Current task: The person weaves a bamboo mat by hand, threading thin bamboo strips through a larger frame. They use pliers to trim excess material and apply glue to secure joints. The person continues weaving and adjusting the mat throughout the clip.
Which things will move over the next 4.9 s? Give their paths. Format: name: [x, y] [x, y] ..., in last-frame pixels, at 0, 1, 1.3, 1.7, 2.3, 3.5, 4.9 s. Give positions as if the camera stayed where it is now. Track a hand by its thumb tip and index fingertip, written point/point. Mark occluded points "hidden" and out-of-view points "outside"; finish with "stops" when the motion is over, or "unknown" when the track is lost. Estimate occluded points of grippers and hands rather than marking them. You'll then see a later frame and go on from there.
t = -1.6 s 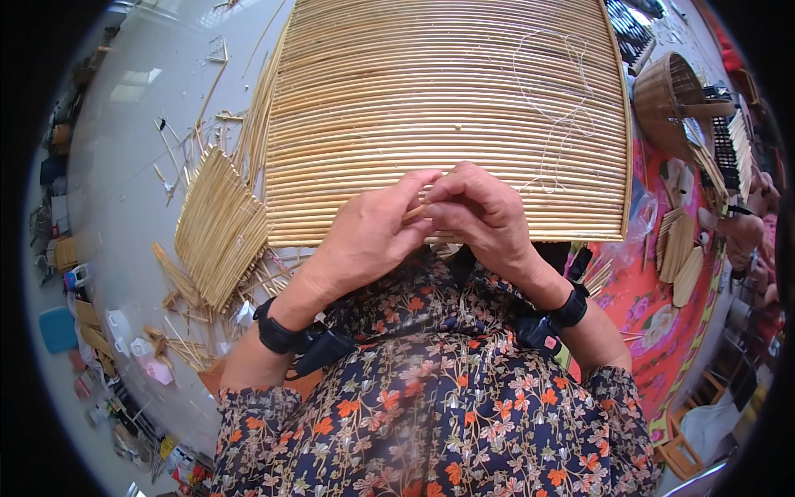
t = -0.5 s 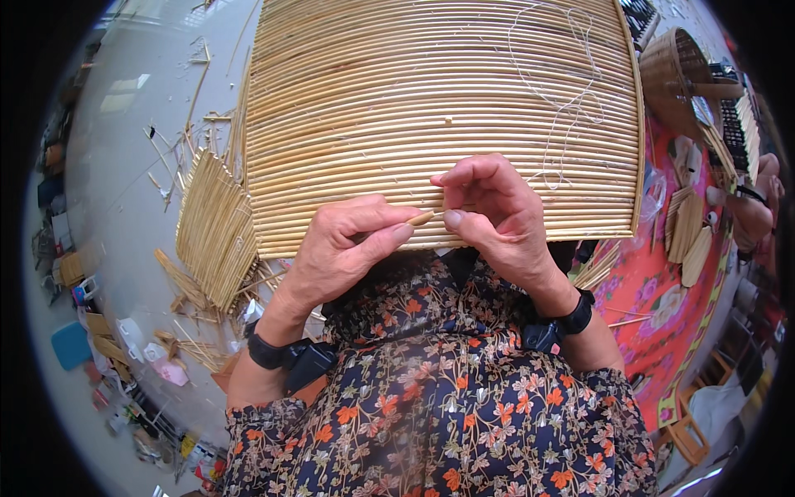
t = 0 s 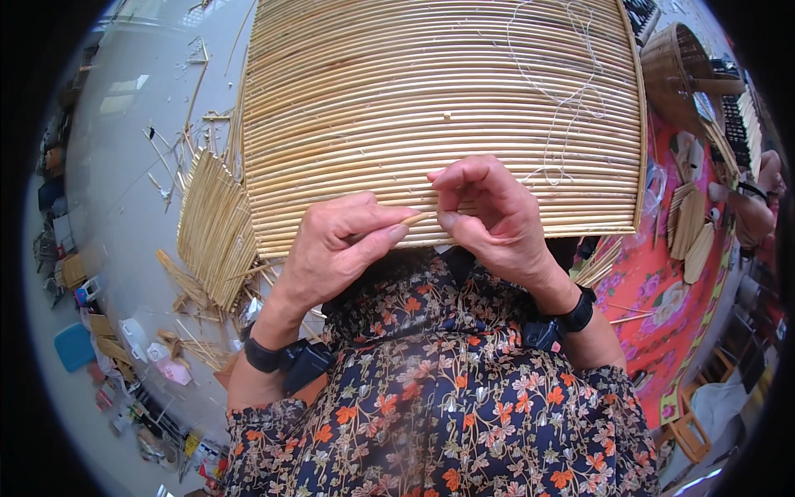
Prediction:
long tapered bamboo stick: [414, 220] [396, 216] [399, 222] [402, 222] [393, 215] [297, 247] [298, 245]
left hand: [396, 233]/[410, 215] [383, 225]/[398, 208] [388, 231]/[401, 217] [391, 233]/[404, 222] [389, 229]/[395, 220] [400, 242]/[401, 233] [405, 239]/[403, 235]
right hand: [442, 215]/[434, 182] [426, 222]/[421, 179] [426, 221]/[429, 209] [427, 214]/[428, 211] [439, 209]/[433, 197] [492, 242]/[499, 228] [489, 239]/[497, 229]

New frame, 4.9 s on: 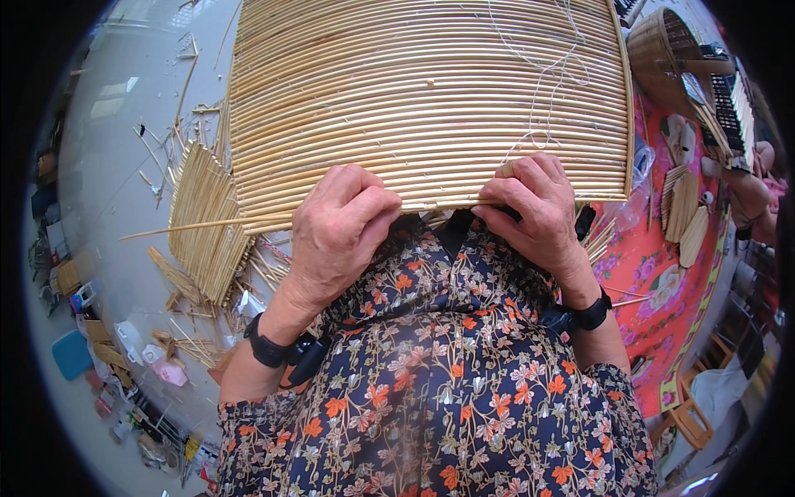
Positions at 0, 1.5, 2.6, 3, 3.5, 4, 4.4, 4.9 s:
long tapered bamboo stick: [283, 217] [283, 216] [289, 215] [291, 215] [291, 220] [296, 227] stops
right hand: [479, 208]/[487, 196] [476, 206]/[486, 195] [482, 205]/[492, 193] [535, 193]/[505, 189] [517, 187]/[499, 178] stops

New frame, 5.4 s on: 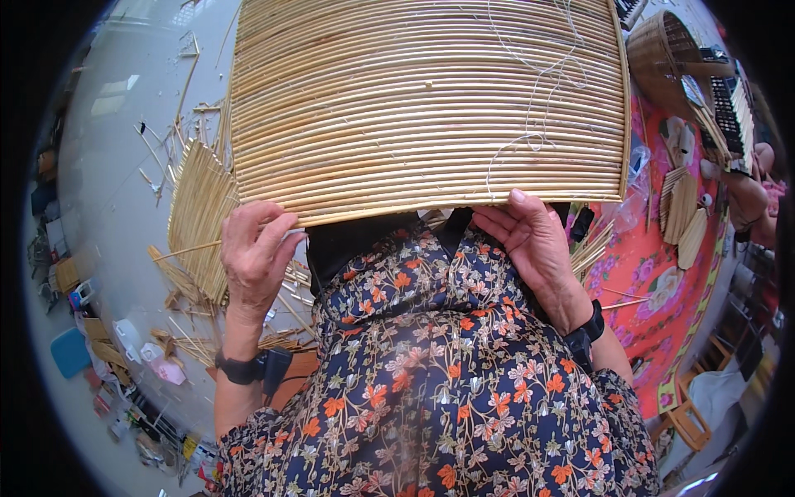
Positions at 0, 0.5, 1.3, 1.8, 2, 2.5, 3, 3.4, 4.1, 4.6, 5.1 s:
large bamboo stick mat: [429, 80] [429, 80] [426, 75] [425, 79] [432, 79] [427, 78] [422, 59] [436, 57] [465, 64] [479, 55] [489, 57]
long tapered bamboo stick: [298, 224] [301, 221] [289, 229] [262, 207] [268, 206] [264, 203] [268, 198] [264, 206] [298, 203] [314, 230] [319, 226]
thin straight bamboo stick: hidden hidden hidden hidden hidden hidden [288, 131] [288, 131] [288, 131] [299, 107] [349, 113]
left hand: [301, 233]/[292, 215] [292, 227]/[296, 217] [393, 222]/[402, 198] [345, 212]/[356, 200] [351, 208]/[364, 198] [365, 211]/[379, 196] [400, 214]/[410, 194] [365, 221]/[372, 203] [321, 224]/[321, 221] [360, 184]/[351, 190] [354, 181]/[350, 182]
right hand: [514, 192]/[496, 182] [515, 192]/[496, 184] [514, 189]/[495, 183] [520, 193]/[501, 188] [524, 193]/[505, 186] [536, 241]/[533, 225] [463, 207]/[457, 197] [488, 209]/[481, 201] [503, 215]/[499, 209] [514, 230]/[511, 227] [517, 238]/[513, 233]

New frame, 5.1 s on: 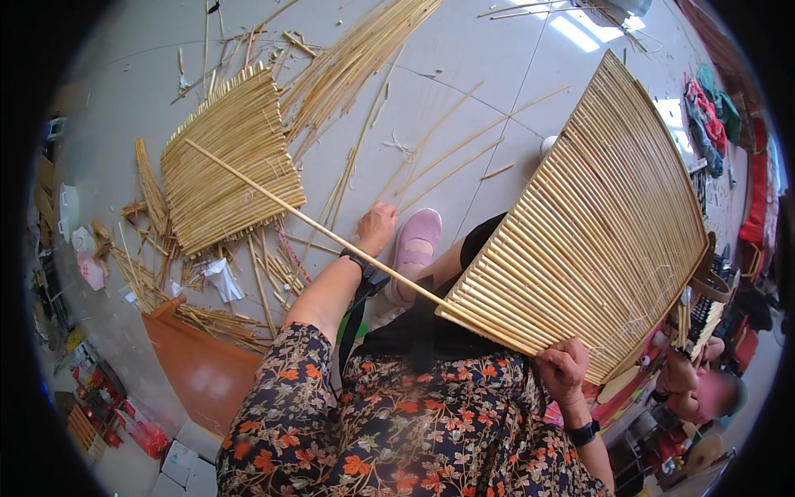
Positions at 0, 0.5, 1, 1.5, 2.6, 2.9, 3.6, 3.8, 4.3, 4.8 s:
long tapered bamboo stick: [376, 263] [376, 270] [371, 275] [362, 293] [347, 321] [343, 325] [344, 316] stops
thin straight bamboo stick: [447, 171] [477, 173] [455, 177] stops
bunch of loose bamboo sticks: [354, 62] [354, 62] [354, 62] [354, 62] [367, 58] [371, 54] [370, 60] [376, 55] [372, 47] [372, 47]
left hand: [395, 218]/[390, 216] [412, 215]/[410, 212] [372, 173]/[368, 150] [337, 144]/[335, 123] [303, 115]/[294, 93] [308, 116]/[306, 97] [324, 135]/[318, 118] [331, 141]/[327, 124] [333, 139]/[333, 136] [347, 172]/[339, 167]
right hand: [537, 357]/[541, 356] [534, 361]/[539, 359] [536, 360]/[540, 362] [536, 367]/[538, 371] [535, 374]/[536, 378] stops

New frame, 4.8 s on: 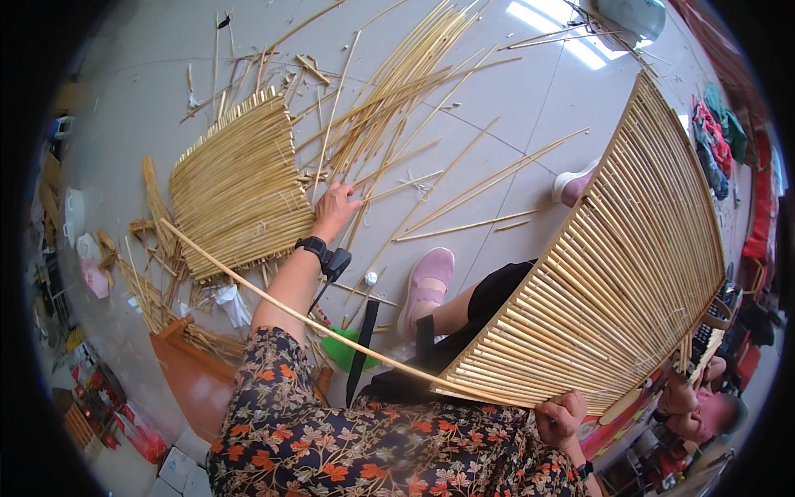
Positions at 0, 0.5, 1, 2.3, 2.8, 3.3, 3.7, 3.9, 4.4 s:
long tapered bamboo stick: [356, 347] [355, 347] [357, 343] [359, 336] [353, 340] [354, 341] [357, 341] [356, 341] [362, 325]
thin pale bamboo stick: hidden hidden hidden hidden hidden hidden hidden [347, 189] [358, 148]
left hand: [359, 201]/[350, 196] [368, 193]/[363, 193] [353, 236]/[353, 236] [390, 255]/[392, 245] [339, 215]/[335, 204] [330, 195]/[332, 191] [343, 191]/[341, 187] [350, 187]/[349, 182] [352, 139]/[367, 137]

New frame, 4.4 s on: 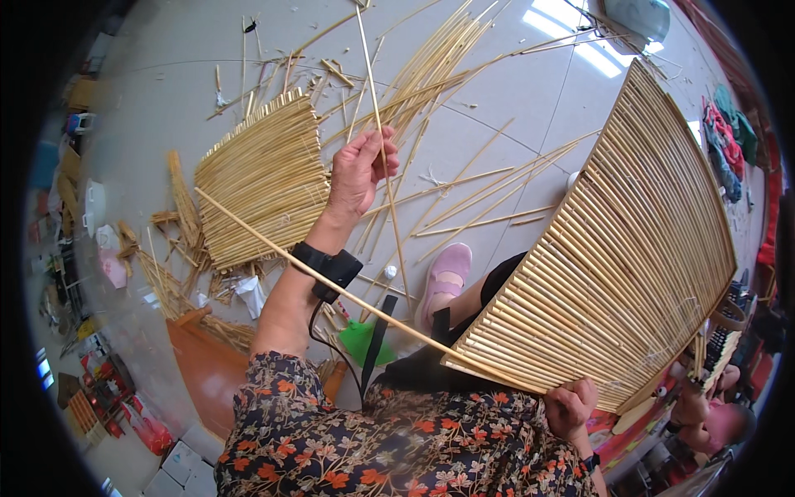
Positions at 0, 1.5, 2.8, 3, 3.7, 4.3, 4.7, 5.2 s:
large bamboo stick mat: [621, 251] [595, 289] [614, 303] [620, 305] [609, 270] [598, 256] stops
long tapered bamboo stick: [379, 313] [474, 322] [484, 337] hidden hidden hidden hidden hidden
thin pale bamboo stick: [381, 143] [525, 313] [548, 330] [561, 348] hidden hidden hidden hidden
left hand: [376, 134]/[390, 133] [492, 294]/[504, 289] [522, 327]/[540, 318] [542, 346]/[557, 340] [529, 317]/[528, 310] [497, 339]/[499, 333] [504, 336]/[507, 329] [508, 333]/[509, 329]
right hand: [551, 389]/[551, 397] [632, 370]/[631, 353] [572, 381]/[574, 375] [569, 378]/[570, 373] [612, 397]/[615, 384] [685, 400]/[679, 392] [692, 401]/[686, 393] [685, 407]/[678, 401]

